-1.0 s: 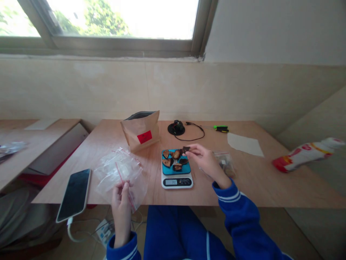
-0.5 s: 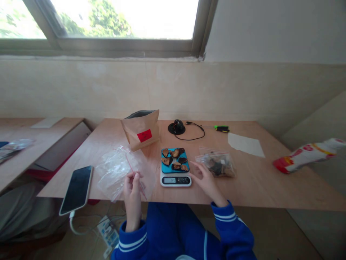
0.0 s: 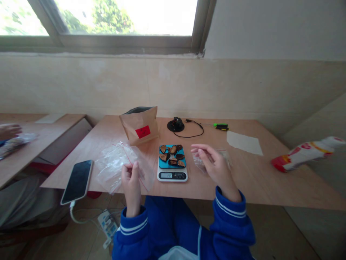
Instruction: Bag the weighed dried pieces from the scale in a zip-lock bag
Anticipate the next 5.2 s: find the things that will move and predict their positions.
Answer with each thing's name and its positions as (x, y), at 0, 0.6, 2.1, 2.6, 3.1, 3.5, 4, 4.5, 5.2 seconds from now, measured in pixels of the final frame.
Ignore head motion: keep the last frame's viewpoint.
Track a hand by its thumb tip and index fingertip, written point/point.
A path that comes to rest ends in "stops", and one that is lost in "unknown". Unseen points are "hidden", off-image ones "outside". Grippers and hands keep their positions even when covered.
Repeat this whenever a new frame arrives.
clear zip-lock bag with red seal: (139, 172) (139, 164) (148, 166) (146, 167) (154, 167) (161, 167) (158, 179) (166, 175) (172, 181)
handful of brown dried pieces: (174, 157) (174, 157) (174, 157) (173, 157) (183, 149) (183, 143) (183, 149) (181, 155) (181, 161)
left hand: (136, 163)/(134, 170) (143, 169)/(145, 169) (126, 155)/(127, 156) (124, 157)/(123, 150) unknown
right hand: (197, 152)/(191, 149) (146, 176)/(143, 165) (171, 167)/(174, 146) (171, 160)/(169, 152) (178, 145)/(177, 146) (185, 131)/(176, 139) (184, 136)/(176, 144) (181, 142)/(173, 150) (182, 152)/(175, 161)

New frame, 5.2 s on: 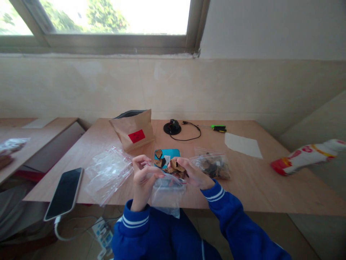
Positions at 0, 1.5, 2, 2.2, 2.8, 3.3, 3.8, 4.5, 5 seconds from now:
clear zip-lock bag with red seal: (167, 194) (173, 188) (169, 178) (168, 178) (170, 183) (156, 188) (148, 187) (161, 176) (163, 179)
handful of brown dried pieces: (177, 169) (177, 186) hidden hidden hidden (155, 196) (150, 194) (165, 180) (166, 184)
small bunch of brown dried pieces: (159, 157) (159, 157) (159, 157) (159, 157) (159, 157) (159, 157) (160, 159) (167, 160) (165, 165)
left hand: (162, 171)/(161, 174) (171, 175)/(173, 171) (162, 170)/(160, 174) (162, 173)/(161, 173) (159, 173)/(165, 167) (141, 176)/(148, 166) (128, 176)/(136, 165) (147, 163)/(154, 154) (148, 166)/(153, 156)
right hand: (177, 160)/(170, 169) (172, 194)/(175, 184) (174, 176)/(165, 170) (178, 174)/(165, 173) (183, 180)/(184, 191) (175, 150)/(167, 151) (159, 161)/(156, 158) (159, 165)/(159, 157) (161, 171)/(164, 156)

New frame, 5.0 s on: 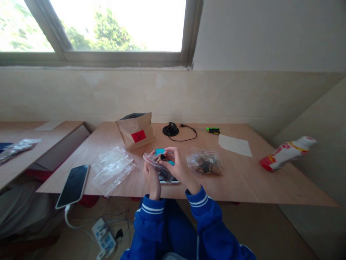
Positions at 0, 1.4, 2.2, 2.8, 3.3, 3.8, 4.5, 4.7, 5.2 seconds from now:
clear zip-lock bag with red seal: (161, 170) (179, 164) (178, 169) (180, 171) (180, 169) (177, 170) stops
handful of brown dried pieces: (164, 175) (183, 166) (181, 173) (183, 174) (183, 171) (178, 173) stops
left hand: (149, 158)/(153, 152) (160, 151)/(165, 151) (160, 158)/(162, 159) (162, 158)/(163, 161) (162, 160)/(162, 165) (159, 158)/(161, 163) (155, 158)/(157, 162) (156, 157)/(157, 161) (167, 162)/(166, 164)
right hand: (160, 162)/(162, 150) (195, 153)/(193, 156) (194, 159)/(191, 163) (198, 160)/(195, 160) (202, 160)/(197, 162) (194, 161)/(191, 161) (189, 162)/(187, 164) (186, 164)/(184, 166) (185, 164)/(184, 165)

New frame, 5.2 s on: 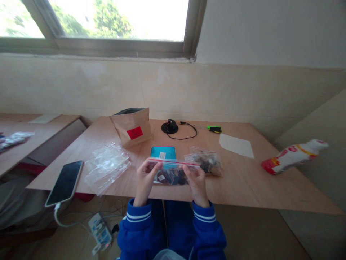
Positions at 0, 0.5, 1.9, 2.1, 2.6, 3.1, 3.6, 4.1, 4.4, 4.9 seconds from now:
clear zip-lock bag with red seal: (172, 173) (172, 173) (172, 176) (172, 175) (173, 175) (173, 172) (188, 164) (185, 158) (188, 161) (206, 162)
handful of brown dried pieces: (173, 177) (173, 177) (173, 181) (172, 179) (174, 179) (175, 177) (189, 169) (186, 162) (188, 165) (208, 163)
left hand: (162, 162)/(161, 164) (161, 163)/(160, 163) (170, 171)/(169, 172) (170, 167)/(170, 168) (155, 163)/(161, 168) (154, 157)/(159, 166) (168, 149)/(171, 157) (165, 144)/(167, 154) (168, 145)/(169, 155) (186, 156)/(185, 152)
right hand: (183, 165)/(181, 165) (179, 166)/(177, 166) (173, 171)/(172, 172) (173, 167)/(172, 168) (192, 163)/(178, 169) (194, 159)/(183, 169) (205, 149)/(198, 161) unknown

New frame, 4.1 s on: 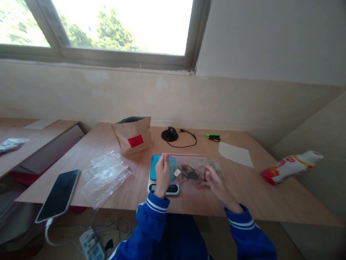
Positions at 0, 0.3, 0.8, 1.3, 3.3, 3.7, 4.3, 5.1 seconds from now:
clear zip-lock bag with red seal: (188, 169) (190, 171) (208, 171) (206, 168) (203, 161) stops
brown paper pouch with red label: (133, 136) (133, 136) (133, 136) (133, 136) (132, 154) (133, 153) stops
handful of brown dried pieces: (189, 173) (190, 175) (210, 172) hidden hidden hidden hidden hidden
left hand: (168, 154)/(169, 163) (171, 155)/(171, 165) (187, 165)/(187, 161) (142, 134)/(138, 120) (143, 162)/(141, 159) (141, 161)/(130, 157) (143, 160)/(128, 156) (145, 157)/(132, 152)

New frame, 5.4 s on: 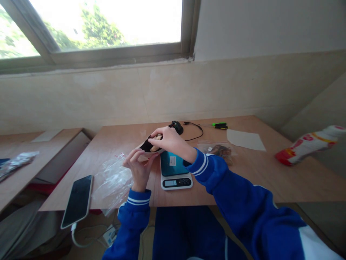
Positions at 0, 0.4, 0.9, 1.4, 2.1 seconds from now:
brown paper pouch with red label: (142, 152) (147, 146) (148, 141) stops
handful of tan dried pieces: (156, 143) (173, 133) (171, 160) (171, 157) (169, 160)
left hand: (155, 154)/(142, 151) (147, 145)/(137, 140) (144, 139)/(136, 134) stops
right hand: (149, 141)/(149, 140) (165, 132)/(163, 128) (166, 154)/(164, 152) (176, 152)/(175, 148) (171, 157)/(168, 151)

